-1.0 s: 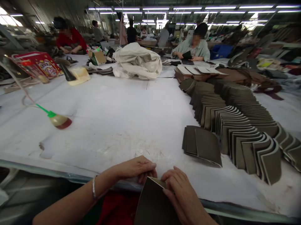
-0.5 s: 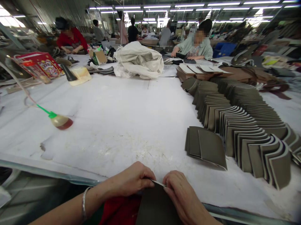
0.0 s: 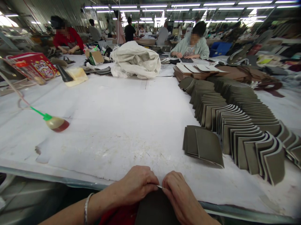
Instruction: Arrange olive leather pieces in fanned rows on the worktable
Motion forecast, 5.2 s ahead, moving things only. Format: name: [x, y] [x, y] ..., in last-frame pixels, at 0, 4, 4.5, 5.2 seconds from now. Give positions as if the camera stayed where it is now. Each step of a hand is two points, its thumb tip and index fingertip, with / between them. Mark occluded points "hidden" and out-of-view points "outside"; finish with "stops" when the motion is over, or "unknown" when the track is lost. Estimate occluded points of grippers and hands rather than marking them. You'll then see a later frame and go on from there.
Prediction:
stack of olive leather pieces: [203, 146] outside [283, 166] [286, 178]
left hand: [158, 189]/[159, 194] outside outside [279, 175]/[286, 159]

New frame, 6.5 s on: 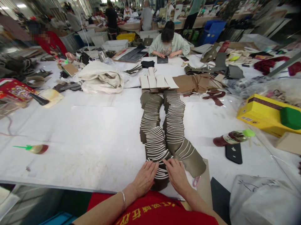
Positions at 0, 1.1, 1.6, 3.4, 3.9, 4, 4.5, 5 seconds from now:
left hand: [153, 181]/[160, 164] [154, 181]/[158, 163] [149, 183]/[153, 164] unknown
right hand: [169, 167]/[162, 160] [163, 182]/[159, 166] [157, 182]/[157, 172] unknown

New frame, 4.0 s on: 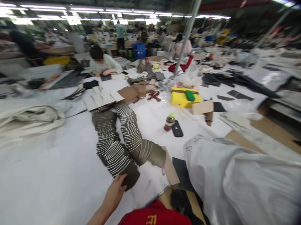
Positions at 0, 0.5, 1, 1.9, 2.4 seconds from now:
left hand: [121, 187]/[125, 177] [117, 181]/[117, 168] [118, 180]/[120, 172] [118, 178]/[116, 163] [119, 176]/[116, 161]

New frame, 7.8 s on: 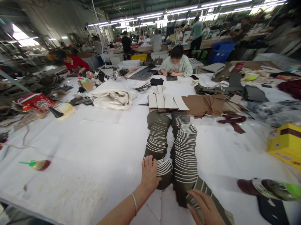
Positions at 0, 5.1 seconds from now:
left hand: [159, 177]/[156, 160] [157, 109]/[160, 112]

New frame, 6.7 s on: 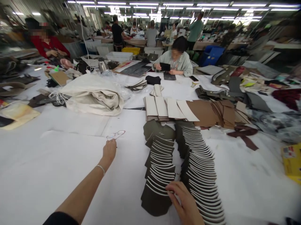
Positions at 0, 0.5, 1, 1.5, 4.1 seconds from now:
stack of olive leather pieces: [158, 191] [158, 191] [158, 191] [163, 195] hidden
left hand: [112, 145]/[114, 143] [148, 196]/[155, 185] [155, 197]/[160, 188] [153, 197]/[162, 183] unknown
right hand: [171, 192]/[166, 190] [168, 200]/[163, 189] [173, 193]/[167, 185] [175, 187]/[167, 176] unknown

